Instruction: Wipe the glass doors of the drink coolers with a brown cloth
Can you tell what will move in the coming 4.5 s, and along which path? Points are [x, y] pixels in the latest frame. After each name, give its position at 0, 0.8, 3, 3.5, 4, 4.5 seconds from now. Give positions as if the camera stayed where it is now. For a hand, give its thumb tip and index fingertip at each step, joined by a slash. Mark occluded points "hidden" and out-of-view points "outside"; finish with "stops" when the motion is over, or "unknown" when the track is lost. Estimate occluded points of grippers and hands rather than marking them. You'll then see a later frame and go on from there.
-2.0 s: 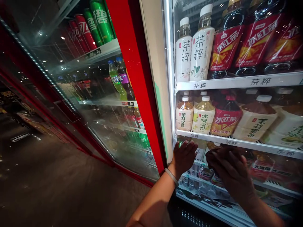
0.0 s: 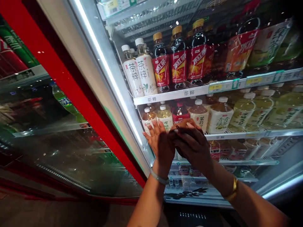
brown cloth: [185, 136] [220, 137] [286, 121] outside outside outside
left hand: [170, 133]/[162, 121] [177, 132]/[174, 121] [238, 130]/[255, 113] [263, 129]/[289, 111] [272, 126]/outside [294, 123]/outside
right hand: [179, 143]/[175, 141] [213, 139]/[208, 135] [271, 127]/[271, 122] outside outside outside

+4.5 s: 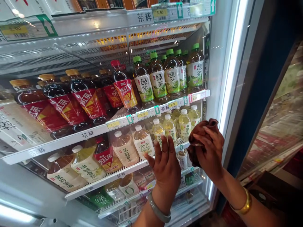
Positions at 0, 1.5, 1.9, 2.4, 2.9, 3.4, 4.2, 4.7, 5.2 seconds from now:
brown cloth: [201, 140] [234, 123] [242, 100] [235, 98] [226, 89] [218, 81] [185, 84] [167, 72] [157, 64]
left hand: [168, 153]/[169, 138] [211, 134]/[216, 117] [211, 117]/[218, 97] [217, 97]/[222, 71] [207, 93]/[212, 65] [197, 93]/[205, 63] [166, 100]/[167, 66] [145, 103]/[138, 66] [124, 107]/[116, 70]
right hand: [195, 141]/[191, 136] [223, 123]/[224, 115] [230, 101]/[233, 91] [225, 97]/[226, 86] [218, 91]/[218, 81] [210, 88]/[208, 77] [179, 94]/[173, 80] [162, 89]/[151, 73] [150, 78]/[135, 62]

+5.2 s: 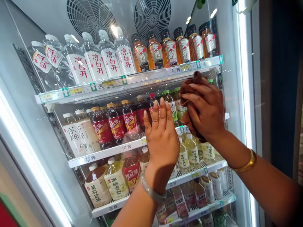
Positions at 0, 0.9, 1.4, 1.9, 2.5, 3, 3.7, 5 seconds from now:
brown cloth: [195, 101] [186, 107] [172, 110] [153, 124] [129, 133] [141, 118] [169, 101] [214, 65]
left hand: [168, 126]/[169, 104] [165, 131]/[166, 109] [141, 128]/[135, 107] [130, 137]/[123, 116] [124, 140]/[116, 119] [128, 132]/[118, 110] [156, 108]/[152, 82] [197, 64]/[199, 41]
right hand: [188, 108]/[181, 100] [182, 113]/[176, 99] [166, 116]/[156, 104] [149, 125]/[135, 113] [130, 137]/[113, 127] [141, 127]/[127, 115] [167, 104]/[157, 92] [207, 64]/[202, 53]

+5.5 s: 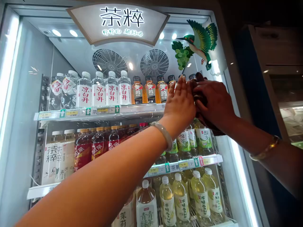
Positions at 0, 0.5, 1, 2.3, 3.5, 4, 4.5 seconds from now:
brown cloth: [205, 101] [223, 98] [233, 90] [192, 63] [189, 61] [176, 59] [165, 56]
left hand: [189, 100]/[188, 82] [209, 94]/[210, 79] [210, 85]/[210, 71] [178, 57]/[178, 43] [167, 60]/[169, 46] [141, 55]/[143, 40] [129, 56]/[130, 40]
right hand: [198, 100]/[194, 91] [217, 96]/[211, 87] [224, 88]/[220, 81] [189, 59]/[182, 56] [183, 53]/[179, 47] [169, 49]/[166, 43] [155, 46]/[155, 41]

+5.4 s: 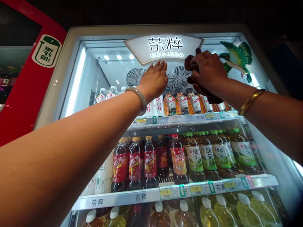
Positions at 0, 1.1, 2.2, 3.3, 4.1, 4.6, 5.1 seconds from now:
brown cloth: [199, 74] [169, 71] [159, 100] [188, 160] outside outside outside
left hand: [165, 75]/[169, 64] [147, 72]/[148, 58] [143, 99]/[143, 83] [149, 194]/[146, 171] unknown
right hand: [190, 73]/[186, 66] [155, 65]/[155, 63] [156, 97]/[150, 92] [186, 168]/[178, 156] outside outside outside

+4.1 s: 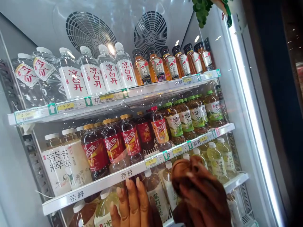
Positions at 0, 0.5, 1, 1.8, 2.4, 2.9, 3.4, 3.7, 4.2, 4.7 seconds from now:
brown cloth: [187, 178] [206, 181] [219, 186] [222, 188] [246, 187] [271, 180] [273, 190] [277, 167] [281, 180] [277, 178]
right hand: [187, 193]/[181, 187] [204, 188]/[198, 182] [214, 194]/[209, 188] [226, 197]/[223, 194] [249, 193]/[249, 193] [266, 185]/[264, 183] [267, 196]/[266, 188] [268, 175]/[269, 164] [268, 190]/[289, 172] [269, 184]/[276, 165]

